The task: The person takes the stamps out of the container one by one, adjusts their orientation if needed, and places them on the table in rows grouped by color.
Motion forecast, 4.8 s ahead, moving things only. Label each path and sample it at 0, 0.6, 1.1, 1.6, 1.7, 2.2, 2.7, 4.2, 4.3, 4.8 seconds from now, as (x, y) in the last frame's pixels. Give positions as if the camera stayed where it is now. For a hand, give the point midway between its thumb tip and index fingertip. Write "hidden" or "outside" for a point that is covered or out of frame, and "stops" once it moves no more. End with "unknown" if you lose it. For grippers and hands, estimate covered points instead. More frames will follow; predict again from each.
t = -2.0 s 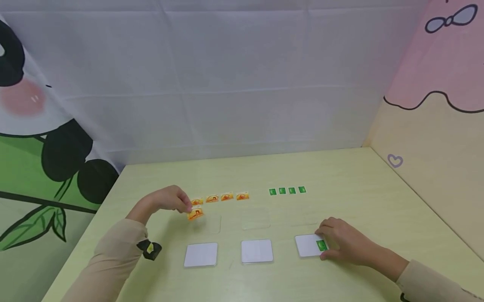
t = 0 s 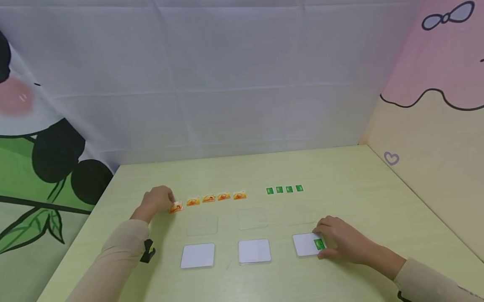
left hand: (167, 204) (169, 202) (170, 199) (173, 197) (175, 196) (191, 194) (208, 196) (249, 203) (252, 204) (259, 207)

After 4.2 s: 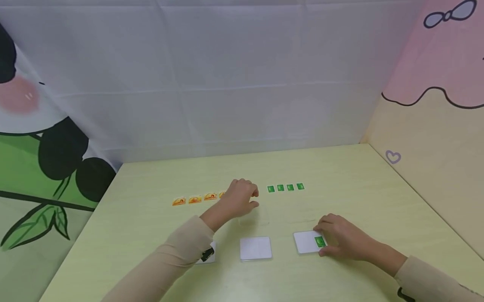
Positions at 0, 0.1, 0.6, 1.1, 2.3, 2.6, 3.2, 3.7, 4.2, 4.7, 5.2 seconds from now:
left hand: (250, 201) (252, 201) (260, 205) (271, 212) (297, 231) (299, 235) (305, 237) stops

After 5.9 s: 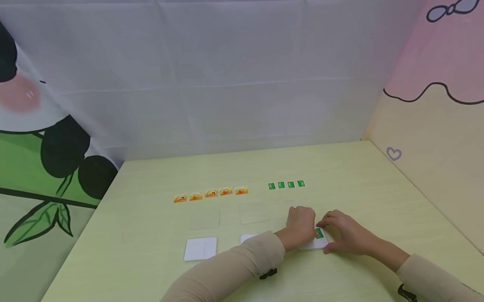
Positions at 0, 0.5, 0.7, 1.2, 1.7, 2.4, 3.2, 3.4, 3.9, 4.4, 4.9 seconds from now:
green stamp: (319, 233) (318, 232) (318, 232) (314, 231) (310, 229) (299, 224) (283, 224) (279, 221) (274, 215) (270, 208) (267, 205)
left hand: (308, 229) (307, 229) (307, 229) (304, 229) (298, 227) (286, 222) (271, 219) (267, 217) (262, 211) (258, 206) (255, 202)

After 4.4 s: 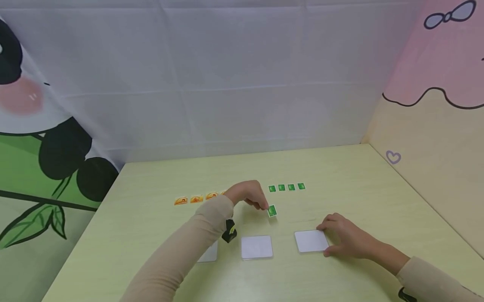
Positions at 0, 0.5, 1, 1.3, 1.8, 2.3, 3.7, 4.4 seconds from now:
green stamp: (271, 211) (268, 207) (267, 203) (266, 201) (267, 201) (265, 199) (264, 190) (264, 190)
left hand: (259, 208) (256, 205) (256, 201) (255, 199) (256, 198) (254, 196) (251, 183) unknown

